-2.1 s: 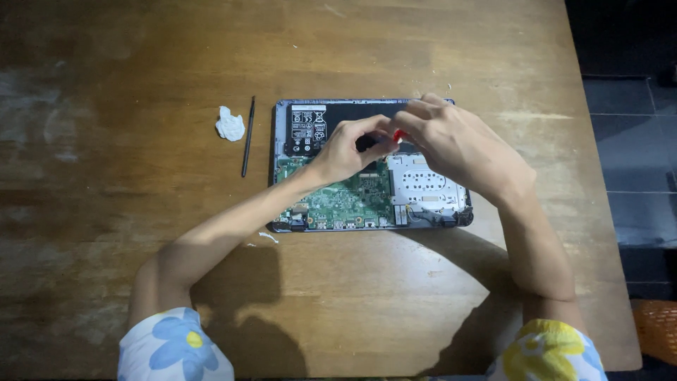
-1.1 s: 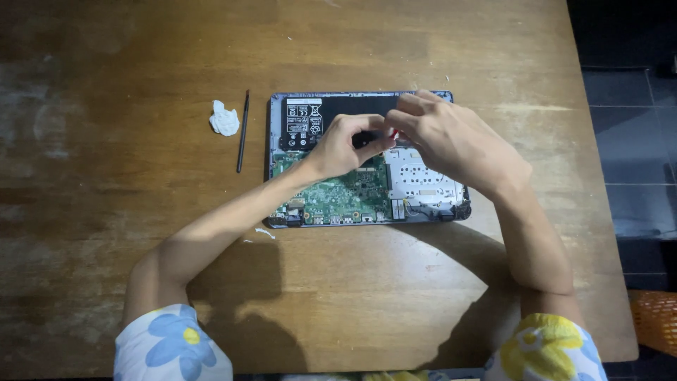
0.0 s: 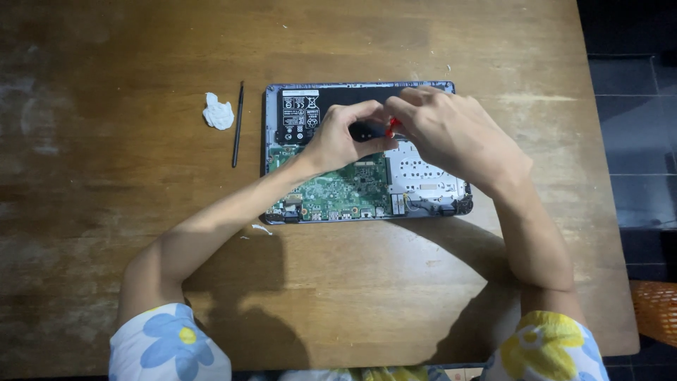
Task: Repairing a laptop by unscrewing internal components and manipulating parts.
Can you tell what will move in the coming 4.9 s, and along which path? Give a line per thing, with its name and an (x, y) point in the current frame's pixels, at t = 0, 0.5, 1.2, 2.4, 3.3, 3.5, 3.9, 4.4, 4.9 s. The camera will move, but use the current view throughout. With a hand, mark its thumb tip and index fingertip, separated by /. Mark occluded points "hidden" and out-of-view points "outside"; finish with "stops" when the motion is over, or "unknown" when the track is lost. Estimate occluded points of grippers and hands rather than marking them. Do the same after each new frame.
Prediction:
red-handled screwdriver: (394, 125) (397, 124) (392, 125) (397, 127) (397, 112) (402, 96) (395, 102) (378, 116) (364, 130)
left hand: (398, 141)/(396, 130) (400, 137)/(397, 129) (398, 140)/(395, 129) (397, 137)/(397, 126) (375, 112)/(388, 100) (364, 115)/(375, 103) (362, 126)/(367, 123) (350, 131)/(365, 115) (348, 143)/(359, 136)
right hand: (398, 128)/(399, 125) (390, 133)/(395, 125) (397, 126)/(396, 122) (400, 129)/(394, 124) (402, 110)/(400, 108) (410, 91)/(409, 91) (402, 98)/(403, 98) (389, 115)/(382, 112) (370, 129)/(366, 125)

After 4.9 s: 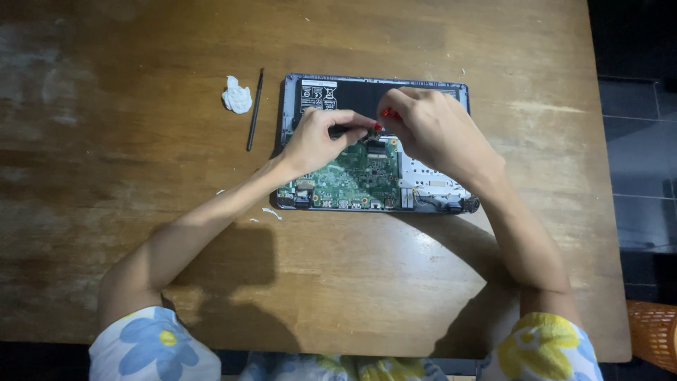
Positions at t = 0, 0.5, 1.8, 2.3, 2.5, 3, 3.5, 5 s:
red-handled screwdriver: (383, 120) (375, 116) (384, 106) (384, 105) (379, 104) (381, 104) (383, 111) (378, 112)
left hand: (365, 132)/(377, 126) (368, 130)/(379, 120) (382, 121)/(384, 119) (382, 126)/(384, 111) (379, 123)/(384, 115) (383, 128)/(380, 123) (382, 130)/(384, 115) (383, 130)/(379, 127)
right hand: (389, 119)/(385, 115) (378, 114)/(373, 113) (378, 113)/(385, 106) (369, 100)/(394, 104) (371, 101)/(381, 104) (375, 111)/(382, 109) (381, 112)/(383, 113) (379, 112)/(384, 114)

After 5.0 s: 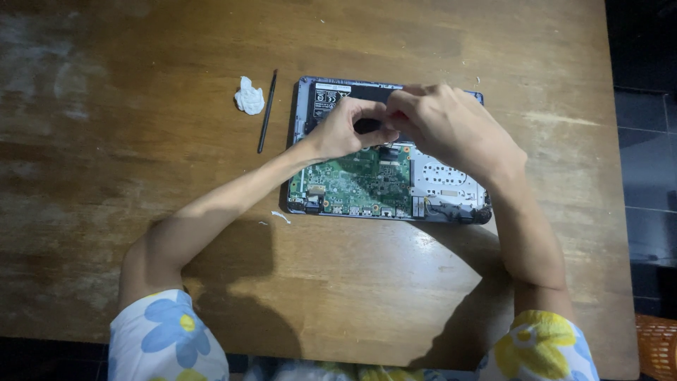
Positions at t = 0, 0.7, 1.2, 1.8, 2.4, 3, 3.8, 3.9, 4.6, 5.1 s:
red-handled screwdriver: (395, 121) (396, 121) (395, 118) (394, 118) (411, 80) (374, 94) (327, 121) (326, 121) (318, 119) (312, 124)
left hand: (398, 140)/(395, 136) (396, 141)/(397, 132) (391, 136)/(394, 134) (391, 131)/(395, 131) (371, 109)/(381, 105) (342, 114)/(354, 92) (315, 134)/(324, 126) (314, 134)/(323, 125) (319, 120)/(320, 128) (315, 119)/(317, 134)
right hand: (396, 122)/(401, 124) (394, 126)/(399, 124) (391, 129)/(397, 121) (388, 127)/(393, 123) (420, 68)/(421, 72) (373, 82)/(383, 86) (328, 114)/(331, 113) (328, 112)/(332, 112) (314, 117)/(320, 120) (308, 111)/(315, 122)

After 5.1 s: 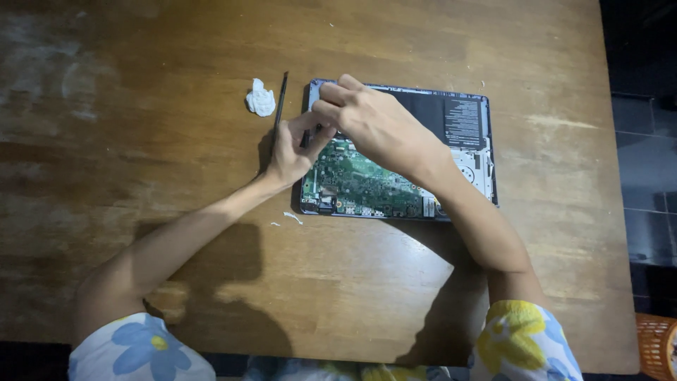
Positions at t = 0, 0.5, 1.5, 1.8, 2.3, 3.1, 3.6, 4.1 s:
left hand: (335, 120)/(335, 134) (334, 124)/(335, 129) (341, 129)/(337, 126) (335, 126)/(337, 126) (340, 131)/(330, 127) (339, 130)/(339, 125) (336, 128)/(336, 125) (340, 136)/(338, 129)
right hand: (328, 112)/(334, 122) (332, 113)/(336, 117) (333, 123)/(339, 121) (332, 124)/(331, 122) (329, 121)/(337, 109) (334, 115)/(338, 118) (334, 111)/(334, 115) (342, 121)/(342, 121)

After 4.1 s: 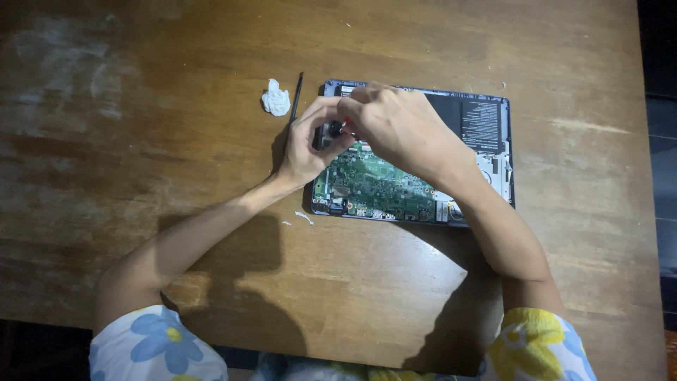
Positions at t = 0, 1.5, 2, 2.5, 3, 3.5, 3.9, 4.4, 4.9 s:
red-handled screwdriver: (348, 124) (345, 123) (368, 85) (352, 100) (329, 128) (328, 128) (325, 128) hidden hidden
left hand: (352, 136)/(351, 129) (349, 129)/(344, 127) (342, 116)/(348, 104) (331, 112)/(339, 102) (306, 118)/(335, 128) (315, 120)/(330, 143) (316, 118)/(330, 142) (330, 132)/(326, 135) (326, 130)/(325, 136)
right hand: (354, 121)/(354, 121) (350, 120)/(336, 113) (379, 72)/(377, 76) (357, 89)/(361, 95) (332, 126)/(330, 121) (330, 125)/(332, 122) (326, 125)/(328, 123) (334, 121)/(330, 124) (315, 123)/(321, 123)

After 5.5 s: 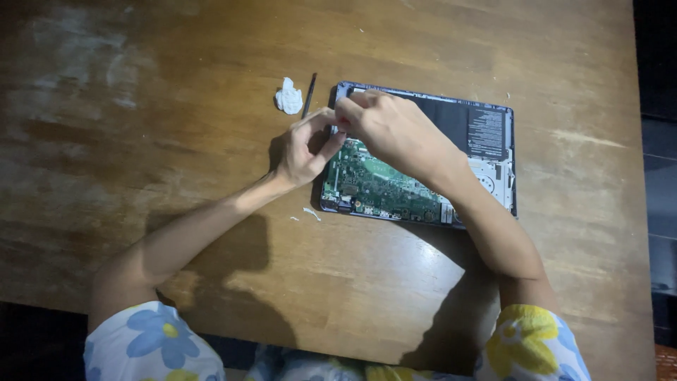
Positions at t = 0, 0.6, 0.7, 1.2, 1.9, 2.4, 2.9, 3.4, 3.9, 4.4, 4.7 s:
red-handled screwdriver: (342, 125) (343, 126) (344, 115) (341, 125) (340, 127) (344, 122) (341, 124) (346, 118) (352, 109) (366, 94) (364, 110)
left hand: (344, 132)/(344, 134) (341, 129)/(344, 131) (344, 129)/(346, 127) (344, 132)/(345, 127) (346, 132)/(346, 128) (350, 134)/(343, 133) (344, 131)/(341, 134) (350, 136)/(342, 125) (332, 118)/(345, 111) (340, 117)/(341, 108) (339, 119)/(340, 108)
right hand: (343, 126)/(353, 124) (338, 125)/(345, 122) (337, 124)/(348, 115) (342, 119)/(349, 119) (342, 124)/(349, 126) (341, 126)/(350, 125) (343, 120)/(343, 123) (339, 127)/(348, 120) (353, 112)/(357, 108) (374, 93)/(379, 88) (366, 106)/(375, 106)

